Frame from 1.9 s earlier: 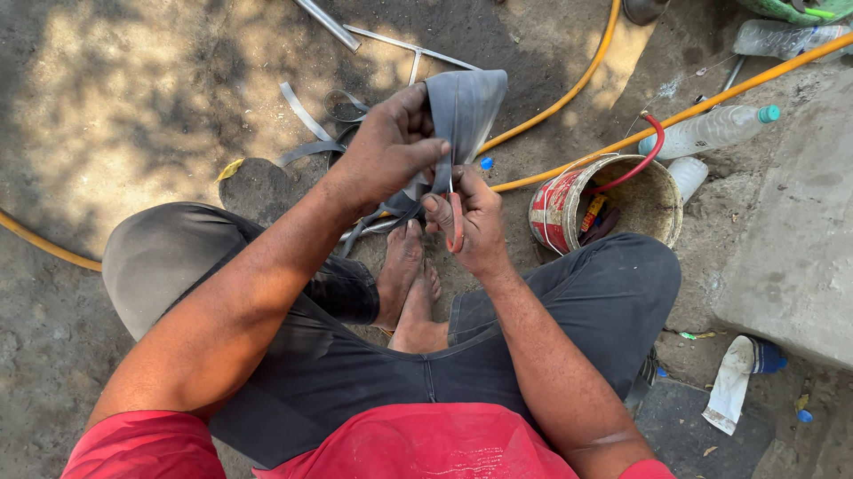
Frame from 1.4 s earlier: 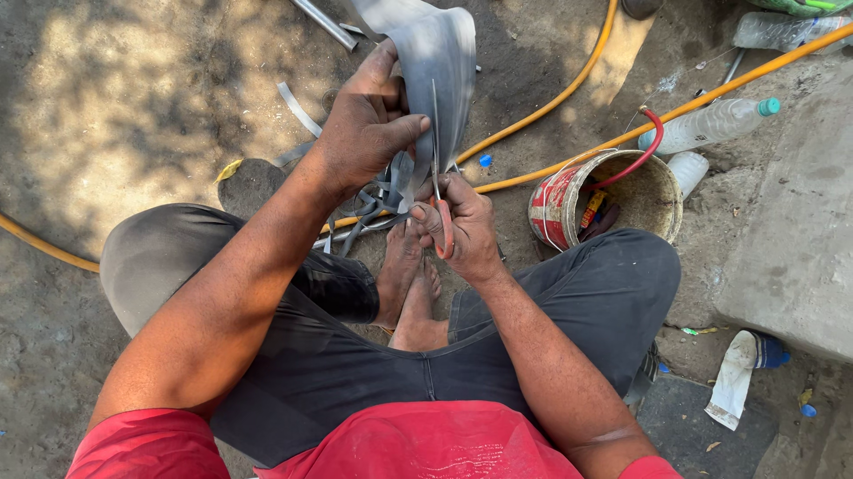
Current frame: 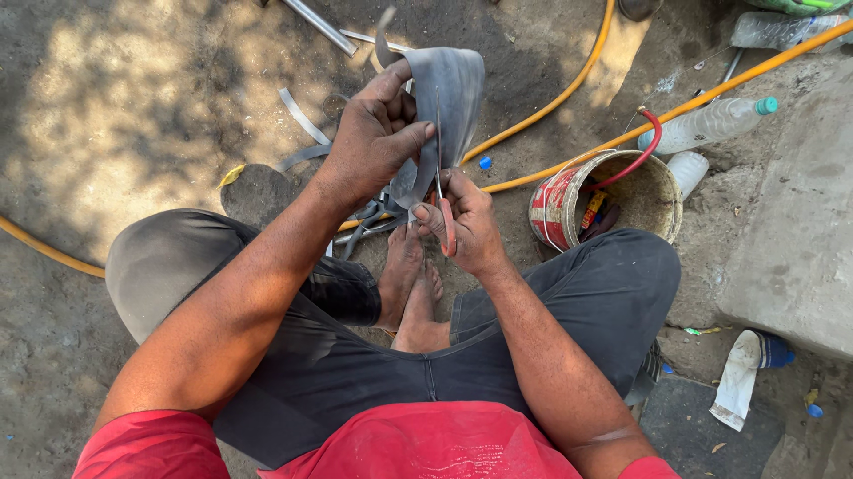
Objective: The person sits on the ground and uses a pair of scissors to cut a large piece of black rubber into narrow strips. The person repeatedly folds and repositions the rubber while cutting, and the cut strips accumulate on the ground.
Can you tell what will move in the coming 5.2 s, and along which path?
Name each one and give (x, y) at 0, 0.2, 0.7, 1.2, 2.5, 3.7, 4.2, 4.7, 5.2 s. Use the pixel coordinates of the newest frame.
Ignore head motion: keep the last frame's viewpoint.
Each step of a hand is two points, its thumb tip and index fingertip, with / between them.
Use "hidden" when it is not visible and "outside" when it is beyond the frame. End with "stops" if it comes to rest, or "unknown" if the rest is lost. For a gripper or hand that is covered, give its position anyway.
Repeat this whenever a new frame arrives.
large grey-black rubber piece: (446, 100) (451, 109) (451, 103) (454, 115) (437, 114) (425, 112) (437, 112) (444, 122) (443, 116)
left hand: (430, 130)/(430, 64) (434, 137)/(430, 71) (435, 138)/(435, 67) (438, 145)/(439, 87) (427, 139)/(428, 90) (411, 124)/(412, 94) (428, 149)/(426, 101) (418, 124)/(422, 116) (420, 144)/(431, 136)

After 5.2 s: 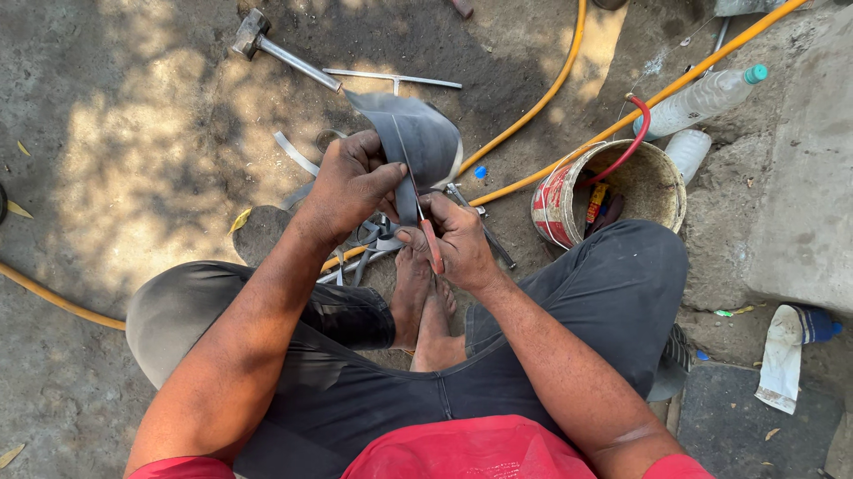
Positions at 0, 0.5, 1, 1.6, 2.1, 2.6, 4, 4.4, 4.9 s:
red-handled scissors: (420, 213) (417, 214) (421, 217) (422, 212) (421, 211) (429, 214) (456, 192) (464, 186) (446, 187)
large grey-black rubber piece: (418, 140) (409, 137) (408, 139) (412, 143) (420, 140) (430, 150) (431, 170) (436, 175) (423, 180)
left hand: (401, 169)/(411, 160) (395, 163)/(403, 172) (400, 163)/(407, 182) (398, 158)/(408, 170) (402, 157)/(415, 166) (406, 171)/(415, 179) (446, 190)/(447, 176) (436, 180)/(431, 185) (422, 189)/(418, 190)
right hand: (396, 236)/(408, 216) (393, 239)/(406, 214) (395, 243)/(408, 214) (396, 235)/(411, 214) (399, 235)/(408, 207) (398, 233)/(418, 216) (467, 216)/(434, 191) (475, 210)/(454, 139) (453, 198)/(426, 190)

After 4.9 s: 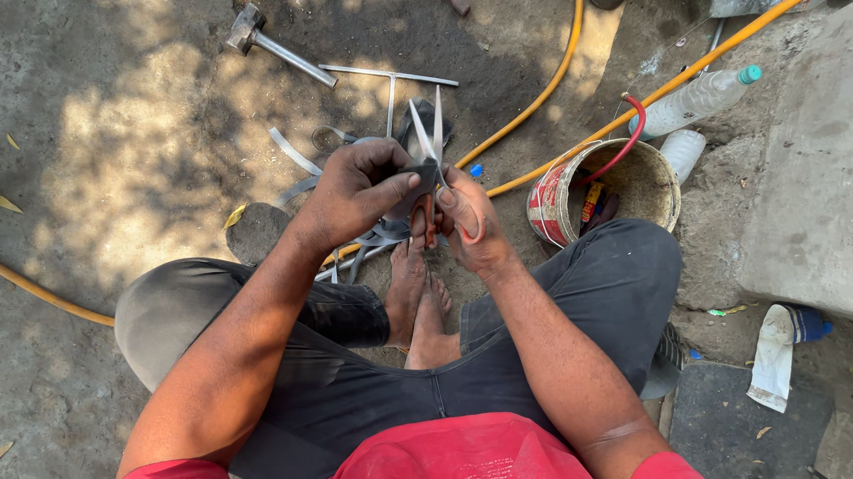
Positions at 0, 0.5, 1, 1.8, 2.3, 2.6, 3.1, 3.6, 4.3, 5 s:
red-handled scissors: (441, 182) (425, 201) (478, 155) (483, 161) (484, 205) (464, 233) (447, 230) (449, 222) (431, 206) (445, 200)
large grey-black rubber piece: (418, 176) (410, 168) (438, 154) (439, 168) (444, 70) (484, 88) (452, 122) (452, 128) (433, 121) (452, 130)
left hand: (417, 184)/(413, 185) (410, 197)/(404, 190) (441, 182)/(436, 187) (409, 124)/(419, 155) (421, 99)/(423, 48) (450, 130)/(457, 60) (422, 161)/(424, 82) (433, 167)/(430, 90) (408, 126)/(414, 101) (432, 177)/(426, 107)
right hand: (448, 193)/(421, 185) (403, 222)/(411, 179) (464, 172)/(447, 171) (455, 175)/(455, 159) (470, 218)/(461, 205) (440, 262)/(443, 230) (422, 263)/(431, 226) (420, 246)/(432, 220) (405, 226)/(416, 212) (412, 215)/(433, 203)

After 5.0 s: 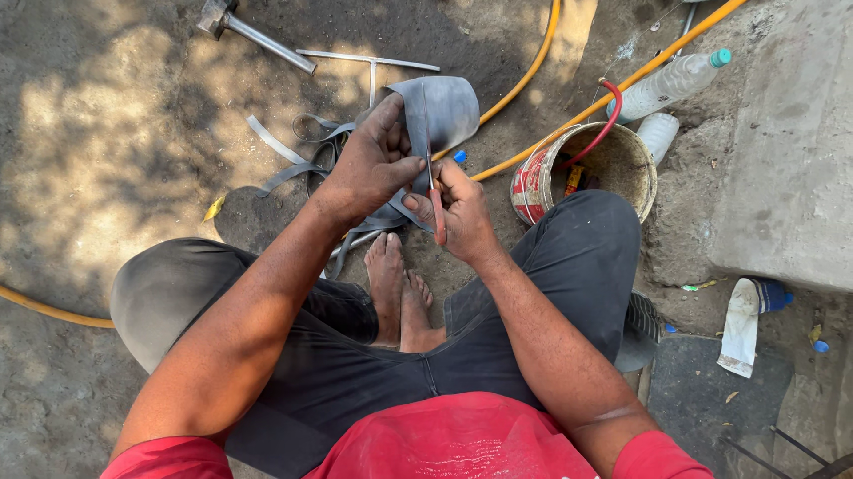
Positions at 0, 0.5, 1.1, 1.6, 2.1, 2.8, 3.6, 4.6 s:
red-handled scissors: (433, 185) (427, 188) (423, 186) (425, 192) (419, 193) (422, 193) (412, 202) (413, 200)
large grey-black rubber piece: (439, 114) (426, 113) (425, 110) (424, 109) (423, 122) (423, 112) (406, 123) (411, 124)
left hand: (420, 162)/(412, 92) (411, 151)/(401, 82) (403, 127)/(407, 100) (410, 153)/(391, 77) (392, 124)/(401, 102) (408, 148)/(392, 74) (377, 117)/(382, 97) (383, 120)/(377, 100)
right hand: (401, 200)/(421, 188) (396, 207)/(410, 185) (398, 206)/(410, 193) (397, 214)/(409, 197) (395, 213)/(406, 196) (395, 215)/(410, 198) (387, 223)/(398, 209) (385, 220)/(400, 208)

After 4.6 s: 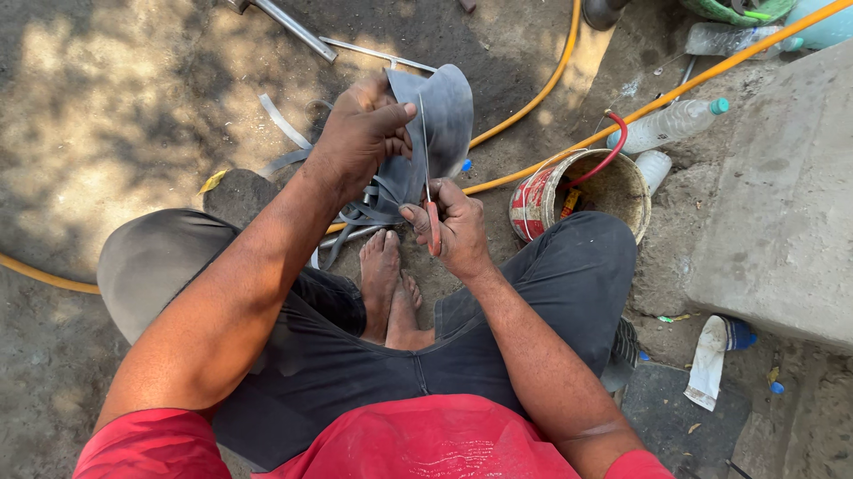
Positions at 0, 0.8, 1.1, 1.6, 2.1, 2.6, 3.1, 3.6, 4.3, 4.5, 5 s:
red-handled scissors: (429, 194) (447, 183) (422, 217) (426, 208) (423, 199) (422, 197) (424, 193) (434, 192) (437, 190) (436, 190) (426, 195)
large grey-black rubber piece: (439, 120) (456, 126) (412, 158) (394, 117) (409, 89) (417, 99) (423, 96) (444, 108) (445, 110) (452, 114) (432, 110)
left hand: (414, 111)/(408, 92) (440, 145)/(438, 89) (390, 111)/(389, 135) (375, 59)/(382, 78) (400, 102)/(391, 66) (406, 131)/(405, 73) (407, 116)/(405, 68) (424, 153)/(426, 81) (429, 150)/(420, 75) (430, 162)/(429, 85) (414, 129)/(408, 69)
right hand: (401, 210)/(414, 200) (418, 197)/(431, 185) (402, 244)/(423, 215) (398, 233)/(414, 211) (399, 222)/(408, 204) (397, 215)/(409, 201) (401, 211)/(410, 201) (407, 204)/(421, 192) (409, 204)/(419, 192) (410, 200)/(420, 187) (402, 209)/(412, 199)

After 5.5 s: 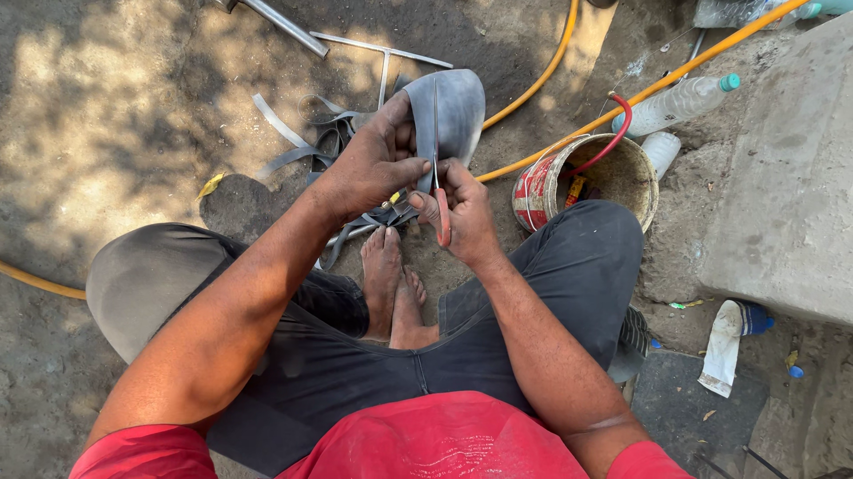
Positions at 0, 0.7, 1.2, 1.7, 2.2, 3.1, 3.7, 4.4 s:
red-handled scissors: (437, 185) (428, 192) (419, 195) (434, 184) (426, 192) (424, 194) (430, 188) (423, 195)
large grey-black rubber piece: (446, 116) (431, 106) (418, 108) (440, 107) (425, 108) (420, 94) (431, 112) (429, 111)
left hand: (426, 163)/(429, 88) (415, 147)/(416, 81) (399, 123)/(393, 69) (425, 152)/(406, 74) (414, 142)/(415, 90) (409, 146)/(403, 80) (417, 155)/(421, 124) (415, 158)/(419, 97)
right hand: (407, 199)/(418, 183) (402, 209)/(411, 194) (393, 213)/(402, 200) (408, 194)/(417, 181) (398, 206)/(408, 192) (395, 212)/(409, 191) (402, 207)/(412, 192) (396, 211)/(407, 193)

